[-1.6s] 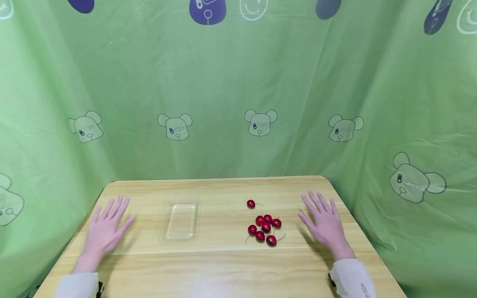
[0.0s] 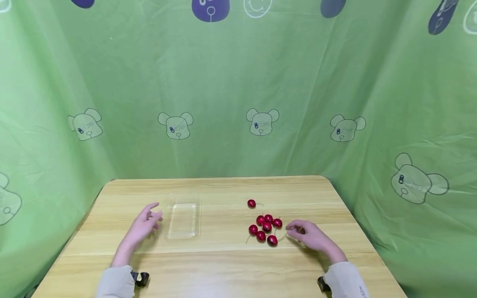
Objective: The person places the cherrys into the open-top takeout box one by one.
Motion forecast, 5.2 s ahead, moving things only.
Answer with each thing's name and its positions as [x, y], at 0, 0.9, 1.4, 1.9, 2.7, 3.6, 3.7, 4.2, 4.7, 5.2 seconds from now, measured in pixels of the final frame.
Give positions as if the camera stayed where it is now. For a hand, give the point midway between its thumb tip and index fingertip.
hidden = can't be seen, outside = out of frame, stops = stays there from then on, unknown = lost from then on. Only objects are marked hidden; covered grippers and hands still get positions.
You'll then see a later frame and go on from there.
red cherry with stem: [272, 241] [272, 241] [272, 241] [271, 238] [270, 232] [269, 222] [268, 221] [265, 219] [259, 215] [251, 212]
right hand: [297, 230] [296, 234] [296, 236] [296, 235] [297, 230] [296, 221] [295, 220] [292, 218] [286, 214] [278, 211]

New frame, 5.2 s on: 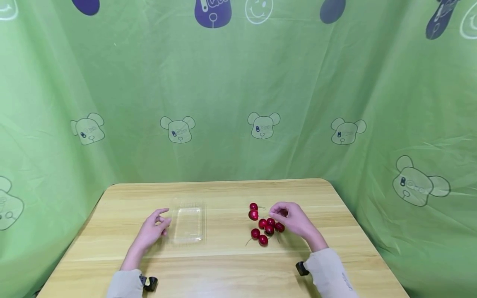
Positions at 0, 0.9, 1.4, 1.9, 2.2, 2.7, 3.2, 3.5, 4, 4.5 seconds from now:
red cherry with stem: [253, 215] [234, 211] [222, 211] [212, 212] [207, 211] [200, 208] [198, 205] [200, 203] stops
right hand: [280, 213] [260, 209] [249, 208] [238, 208] [233, 208] [226, 205] [220, 201] [219, 198] [219, 194] [217, 193]

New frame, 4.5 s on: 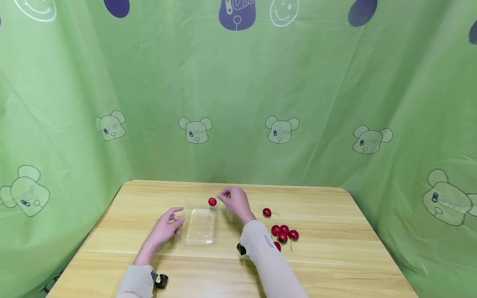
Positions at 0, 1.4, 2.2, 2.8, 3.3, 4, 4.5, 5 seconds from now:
right hand: [231, 196] [230, 200] [232, 200] [235, 199] [246, 192] [281, 196] [290, 205] [290, 212]

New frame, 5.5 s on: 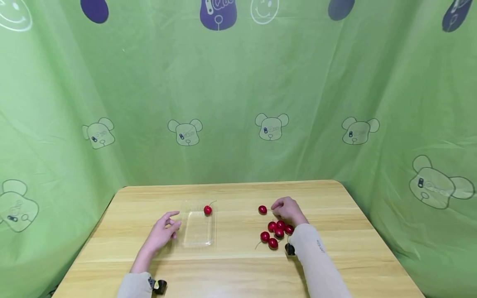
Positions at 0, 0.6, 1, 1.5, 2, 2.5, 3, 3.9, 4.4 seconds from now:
red cherry with stem: [262, 210] [263, 214] [263, 211] [257, 207] [254, 207] [244, 205] [232, 205] [214, 209] [210, 212]
right hand: [284, 210] [286, 209] [285, 204] [279, 199] [270, 195] [259, 192] [247, 193] [231, 196] [226, 200]

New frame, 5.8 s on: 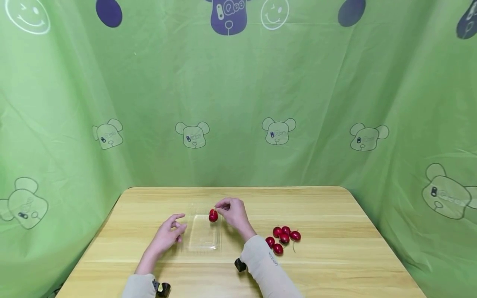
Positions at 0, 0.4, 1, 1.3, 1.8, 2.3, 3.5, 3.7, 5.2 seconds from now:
right hand: [228, 208] [228, 209] [229, 210] [228, 211] [228, 211] [229, 211] [243, 207] [248, 208] [309, 226]

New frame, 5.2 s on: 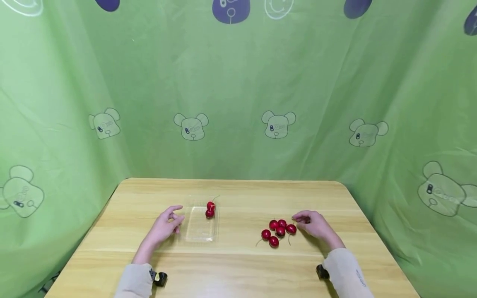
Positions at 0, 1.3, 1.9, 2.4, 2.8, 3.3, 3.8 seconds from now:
red cherry with stem: [282, 223] [286, 212] [284, 208] [278, 202] [271, 199] [258, 198] [243, 196]
right hand: [305, 220] [306, 221] [306, 213] [300, 207] [294, 204] [282, 203] [266, 200]

